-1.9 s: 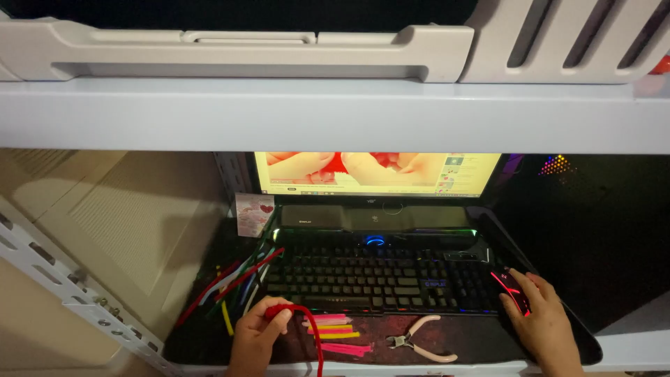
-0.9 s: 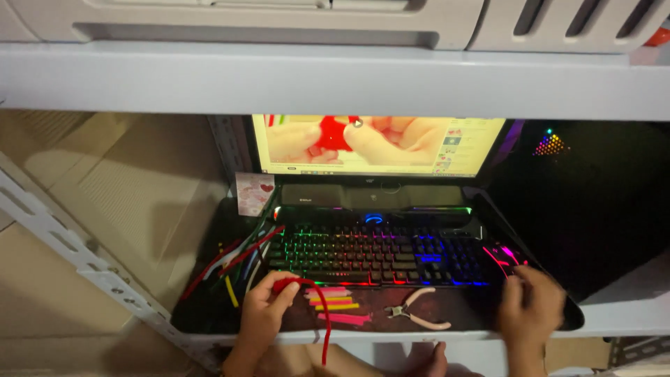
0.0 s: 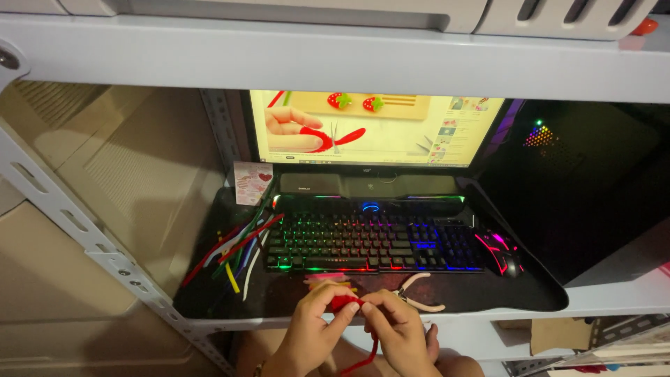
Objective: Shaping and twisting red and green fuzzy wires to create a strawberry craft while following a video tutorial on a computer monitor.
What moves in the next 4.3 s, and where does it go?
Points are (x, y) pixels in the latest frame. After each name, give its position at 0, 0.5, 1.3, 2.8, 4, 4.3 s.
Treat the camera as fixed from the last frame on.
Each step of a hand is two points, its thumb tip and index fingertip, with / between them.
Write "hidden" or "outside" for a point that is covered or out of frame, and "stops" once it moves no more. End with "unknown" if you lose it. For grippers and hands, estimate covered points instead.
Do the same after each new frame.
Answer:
red fuzzy wire strawberry body: (343, 304) (349, 294) (342, 303) (318, 285) (351, 292) (352, 292)
pink-handled cutting pliers: (411, 293) (411, 293) (411, 293) (404, 305) (378, 305) (380, 306)
left hand: (354, 309)/(355, 298) (354, 301)/(360, 294) (351, 310)/(355, 304) (330, 290)/(334, 276) (362, 300)/(366, 283) (362, 297)/(368, 282)
right hand: (367, 310)/(360, 309) (372, 310)/(367, 301) (367, 307)/(363, 312) (399, 320)/(405, 303) (377, 315)/(362, 307) (378, 318)/(365, 306)

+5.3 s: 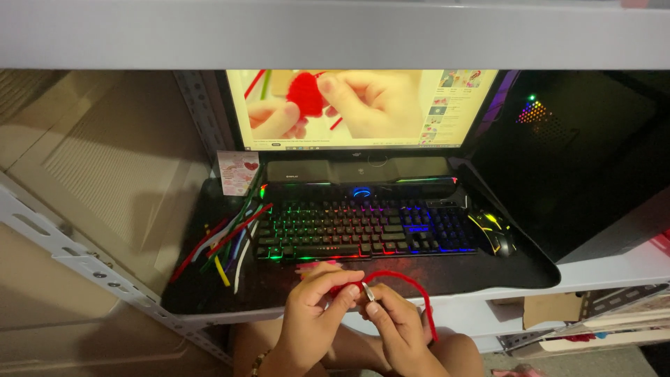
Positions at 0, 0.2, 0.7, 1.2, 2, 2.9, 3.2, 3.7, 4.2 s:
red fuzzy wire strawberry body: (343, 288) (342, 288) (340, 289) (327, 272) (327, 263) (333, 258) (351, 266) (353, 272) (362, 272)
pink-handled cutting pliers: (373, 298) (371, 298) (369, 297) (356, 280) (355, 272) (382, 274) (384, 273) stops
red fuzzy wire length: hidden hidden hidden hidden hidden (399, 257) (412, 266) stops
left hand: (355, 292)/(362, 278) (354, 293)/(360, 278) (353, 294)/(357, 279) (341, 274)/(343, 250) (338, 266)/(339, 245) (331, 263)/(340, 246) (346, 267)/(354, 258) (353, 284)/(355, 260) (356, 286)/(357, 267)
right hand: (370, 307)/(356, 305) (370, 307)/(359, 307) (371, 309)/(355, 303) (360, 289)/(348, 292) (359, 279)/(350, 276) (378, 284)/(377, 269) (369, 280)/(369, 269) (366, 284)/(362, 281) (372, 286)/(367, 283)

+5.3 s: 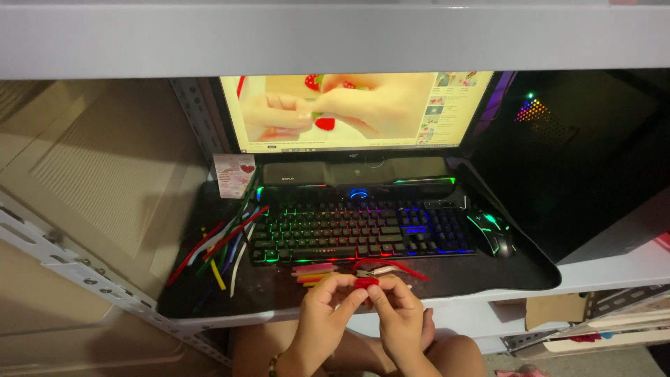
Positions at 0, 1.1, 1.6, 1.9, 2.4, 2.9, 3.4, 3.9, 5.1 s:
red fuzzy wire strawberry body: (365, 283) (364, 283) (365, 278) (362, 275) (338, 271) (274, 273) stops
green fuzzy wire: hidden hidden hidden hidden hidden (238, 205) (246, 205) (215, 154) (360, 298)
left hand: (363, 296)/(361, 285) (358, 292)/(360, 287) (355, 286)/(358, 276) (352, 277)/(355, 272) (332, 275)/(333, 263) (211, 228)/(213, 221) (233, 213)/(228, 218) (207, 190)/(200, 180) (354, 310)/(359, 298)
right hand: (373, 291)/(371, 289) (373, 289)/(371, 287) (375, 282)/(371, 275) (386, 275)/(372, 270) (384, 270)/(376, 260) (385, 272)/(380, 264) (387, 275)/(379, 270) (388, 276)/(380, 270) (368, 306)/(365, 292)

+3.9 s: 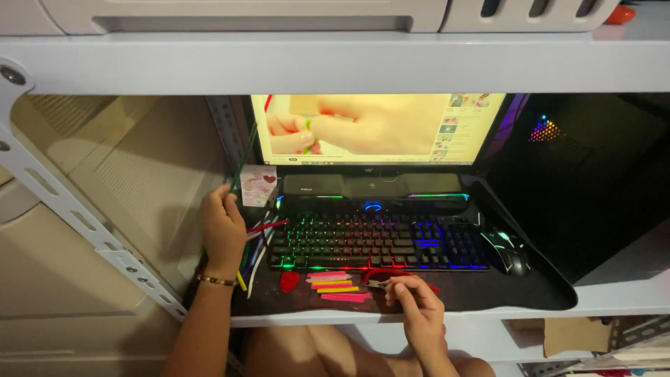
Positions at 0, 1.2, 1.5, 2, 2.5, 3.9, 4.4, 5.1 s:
green fuzzy wire: (242, 165) (371, 306) (377, 302) (378, 303) (378, 302) (374, 296) (375, 300) (380, 302)
left hand: (233, 198)/(227, 189) (365, 317)/(370, 306) (372, 314)/(377, 309) (373, 312)/(378, 302) (374, 312)/(376, 300) (370, 308)/(363, 299) (376, 315)/(371, 291) (372, 317)/(375, 290)
right hand: (400, 288)/(392, 282) (378, 315)/(375, 300) (388, 309)/(386, 286) (388, 310)/(385, 291) (389, 305)/(386, 292) (379, 303)/(376, 295) (380, 301)/(376, 294) (388, 307)/(381, 296)

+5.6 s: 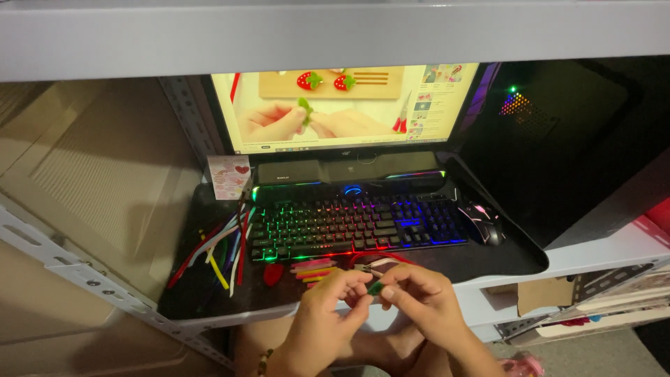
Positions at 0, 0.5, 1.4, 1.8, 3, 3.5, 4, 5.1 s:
green fuzzy wire: (374, 288) (376, 289) (373, 298) (374, 299) (368, 292) (371, 294) (362, 316) (368, 295)
left hand: (367, 303)/(369, 278) (365, 304)/(371, 289) (368, 310)/(371, 298) (370, 308)/(370, 301) (363, 302)/(364, 297) (371, 300)/(375, 291) (367, 302)/(368, 297) (363, 298)/(367, 295)
right hand: (388, 294)/(382, 289) (375, 305)/(369, 293) (381, 306)/(376, 288) (377, 303)/(376, 288) (376, 296)/(373, 297) (377, 299)/(375, 298) (375, 303)/(365, 297) (367, 302)/(369, 296)

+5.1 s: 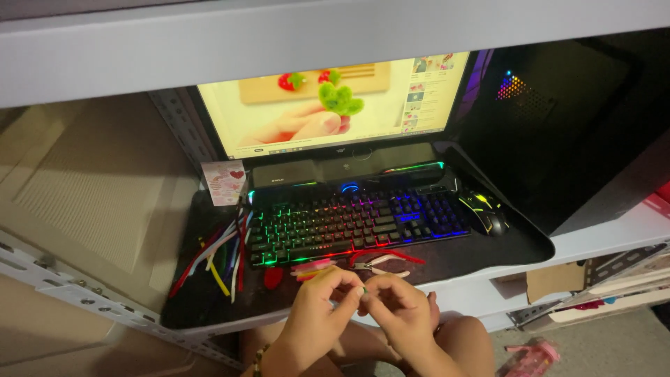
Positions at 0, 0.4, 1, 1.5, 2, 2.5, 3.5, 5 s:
green fuzzy wire: (363, 293) (362, 328) (364, 306) (360, 310) (362, 301) (365, 301) (376, 312) (389, 332)
left hand: (358, 297)/(362, 294) (352, 308)/(353, 303) (358, 295)/(357, 292) (354, 298)/(358, 295) (351, 286)/(355, 284) (354, 286)/(358, 285) (365, 296)/(365, 293) (369, 297)/(372, 293)
right hand: (364, 300)/(365, 294) (361, 311)/(358, 307) (360, 302)/(362, 295) (367, 301)/(357, 297) (363, 289)/(352, 288) (365, 292)/(358, 290) (373, 299)/(364, 296) (379, 304)/(380, 299)

